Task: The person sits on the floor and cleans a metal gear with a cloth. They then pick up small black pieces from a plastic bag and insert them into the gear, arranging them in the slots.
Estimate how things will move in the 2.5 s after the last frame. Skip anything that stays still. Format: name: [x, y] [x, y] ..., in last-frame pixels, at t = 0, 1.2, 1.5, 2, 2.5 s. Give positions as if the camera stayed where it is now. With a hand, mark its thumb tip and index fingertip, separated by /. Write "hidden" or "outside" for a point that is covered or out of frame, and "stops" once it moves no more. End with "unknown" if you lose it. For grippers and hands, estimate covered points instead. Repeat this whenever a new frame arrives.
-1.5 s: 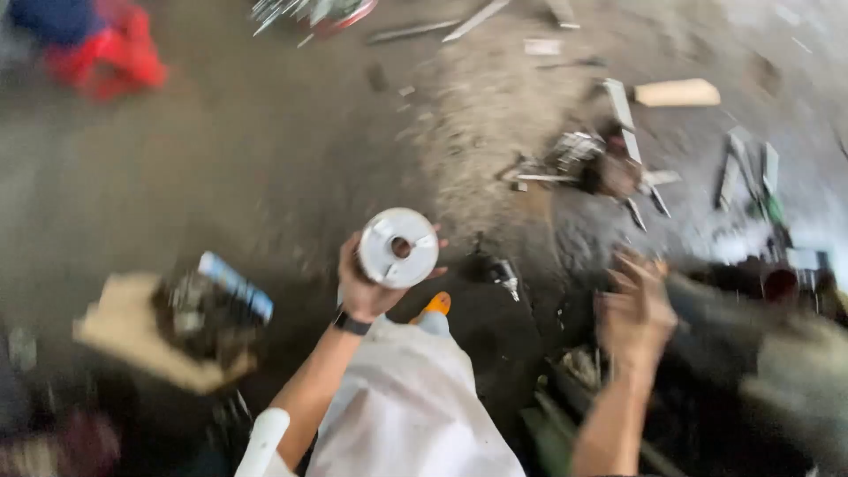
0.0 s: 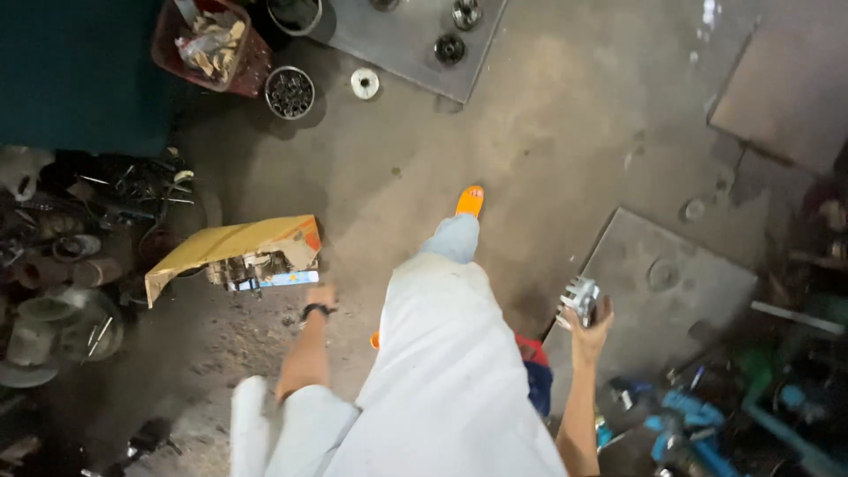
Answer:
silver round clutch housing: [578, 302] outside outside outside outside
left hand: [344, 293]/[336, 299] outside outside outside outside
right hand: [566, 304]/[609, 297] outside outside outside outside

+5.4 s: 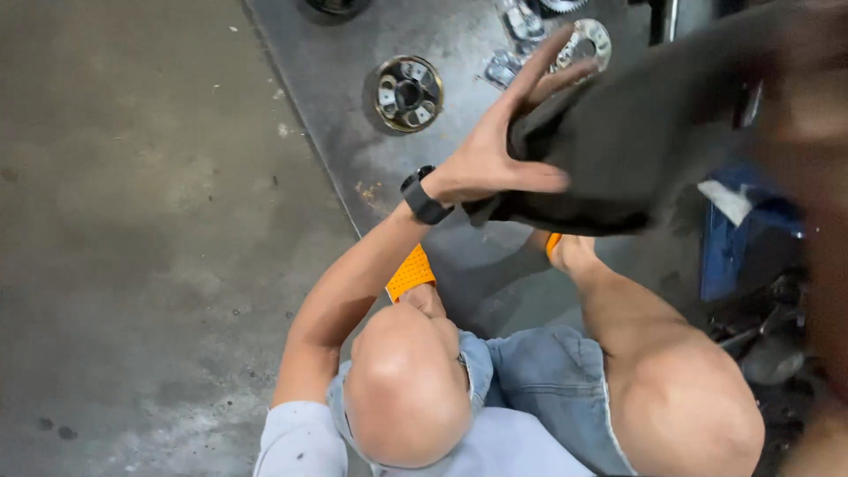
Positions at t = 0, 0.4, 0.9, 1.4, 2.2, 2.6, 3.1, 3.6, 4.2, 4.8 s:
dark grey cloth: [616, 146] [380, 178] [483, 165] [493, 169] [464, 169] [517, 147] [533, 75] [526, 78] [513, 122] [520, 107]
small plastic bag of black pieces: [505, 69] [505, 69] outside outside outside outside outside outside outside hidden
longer plastic bag of black pieces: [522, 23] [522, 23] outside hidden hidden hidden hidden hidden hidden hidden
left hand: [553, 168]/[563, 41] [375, 180]/[356, 148] [472, 158]/[464, 141] [440, 178]/[437, 178] [435, 192]/[454, 171] [407, 137]/[411, 127] [431, 136]/[390, 52] [425, 132]/[390, 54] [439, 115]/[370, 69] [415, 136]/[384, 63]
right hand: [690, 34]/[672, 22] [541, 99]/[561, 58] [486, 5]/outside [539, 150]/[533, 143] [490, 171]/[466, 138] [574, 140]/[575, 143] [480, 90]/[460, 72] [465, 96]/[447, 88] [453, 155]/[458, 148] [464, 121]/[445, 113]

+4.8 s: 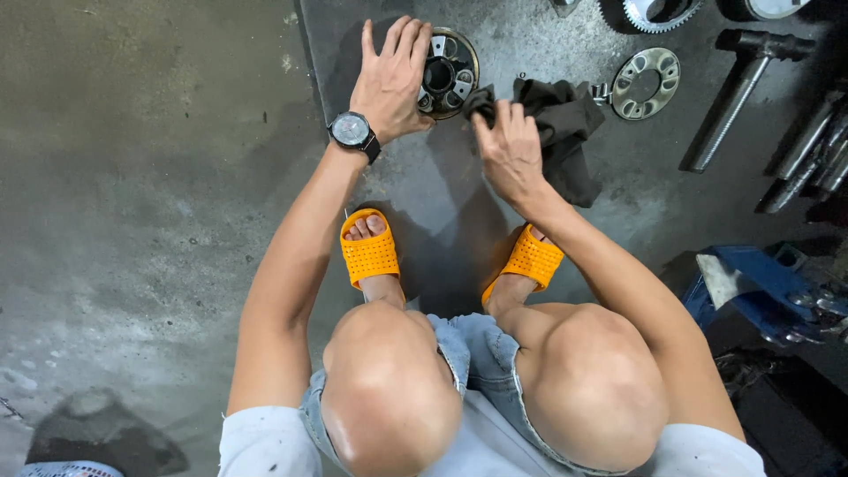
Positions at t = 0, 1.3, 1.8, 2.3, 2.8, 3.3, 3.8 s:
dark grey cloth: [562, 130] [543, 150] [565, 130] [548, 147] [566, 139] [550, 136] [559, 141]
left hand: [436, 120]/[427, 25] [459, 121]/[418, 42] [445, 131]/[439, 36] [445, 133]/[440, 40] [445, 135]/[401, 52] [435, 124]/[426, 33] [471, 128]/[400, 57]
right hand: [495, 123]/[477, 107] [475, 161]/[478, 158] [521, 123]/[491, 95] [469, 157]/[462, 141] [517, 125]/[499, 92] [482, 137]/[466, 114] [502, 131]/[495, 110]

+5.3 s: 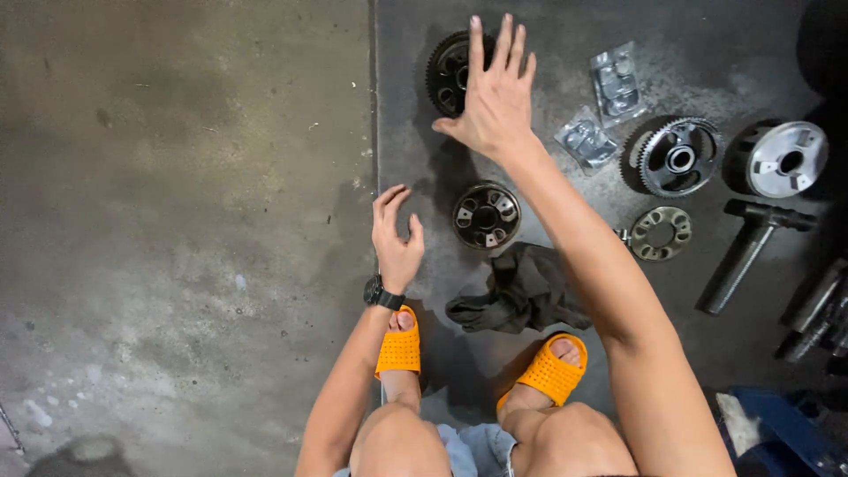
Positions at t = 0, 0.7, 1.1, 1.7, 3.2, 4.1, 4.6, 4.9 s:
dark grey cloth: [519, 294] [519, 294] [519, 294] [588, 288] [551, 320] [505, 324] [510, 344] [509, 341]
dark toothed metal gear: [464, 74] [517, 236] [456, 282] [520, 279] [490, 282] [456, 262] [501, 229] [499, 221]
left hand: [410, 213]/[409, 192] [483, 263]/[514, 208] [432, 287]/[461, 246] [503, 270]/[533, 258] [457, 267]/[493, 251] [463, 284]/[438, 223] [510, 264]/[524, 206] [514, 248]/[511, 195]
right hand: [436, 127]/[481, 24] [485, 313]/[559, 204] [490, 349]/[493, 323] [588, 293]/[619, 282] [498, 345]/[481, 320] [479, 380]/[458, 358] [515, 382]/[515, 359] [521, 370]/[520, 354]

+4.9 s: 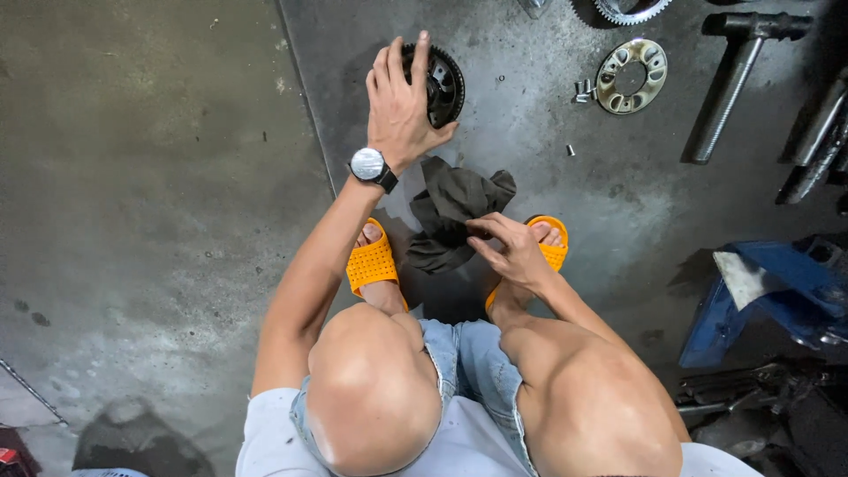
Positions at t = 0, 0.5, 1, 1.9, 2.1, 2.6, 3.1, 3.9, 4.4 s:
dark grey cloth: [453, 212] [447, 212] [470, 205] hidden hidden hidden hidden hidden hidden
left hand: [454, 118]/[422, 38] [465, 110]/[405, 43] [424, 115]/[377, 60] [368, 112]/[355, 88] [359, 97]/[355, 86] [363, 99]/[368, 92] [370, 103]/[372, 92] [381, 119]/[376, 118] [379, 104]/[379, 94]
right hand: [471, 240]/[468, 223] [463, 187]/[467, 158] [505, 218]/[501, 199] unknown

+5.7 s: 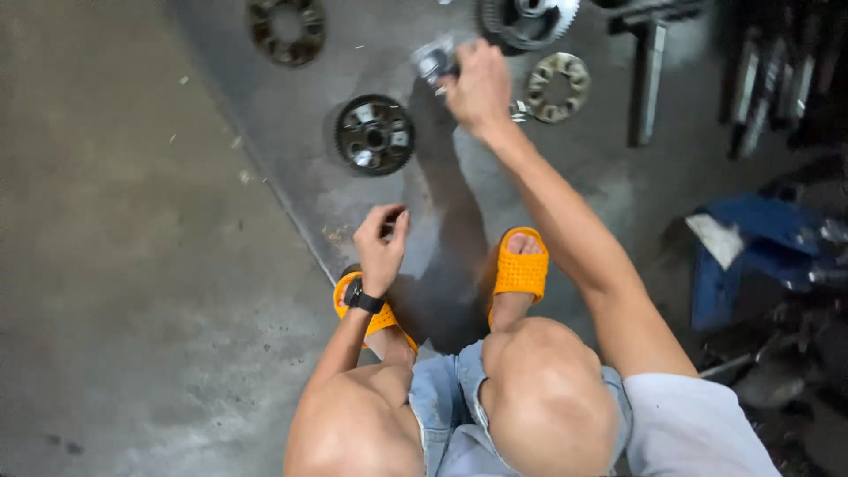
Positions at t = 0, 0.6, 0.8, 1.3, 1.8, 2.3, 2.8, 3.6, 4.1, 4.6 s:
small plastic bag of black pieces: [439, 60] [465, 215] [464, 209] [442, 214] [431, 226] [374, 258] [414, 224] [400, 211] [395, 228] [448, 201]
black-handled cutting pliers: hidden hidden hidden [713, 81] [437, 204] [434, 199] [618, 182] [622, 192] stops
left hand: [402, 212]/[402, 209] [476, 191]/[477, 201] [476, 193]/[474, 197] [464, 216]/[458, 215] [440, 221]/[434, 230] [385, 253]/[387, 261] [420, 223]/[425, 217] [395, 190]/[405, 194] [383, 196]/[394, 207] [446, 202]/[440, 195]
right hand: [441, 80]/[460, 67] [696, 107]/[702, 106] [766, 55]/[819, 24] [688, 87]/[708, 81] [448, 214]/[456, 204] [444, 214]/[450, 200] [590, 200]/[607, 190] [404, 227]/[406, 227] [414, 314]/[423, 311] [485, 183]/[452, 186]

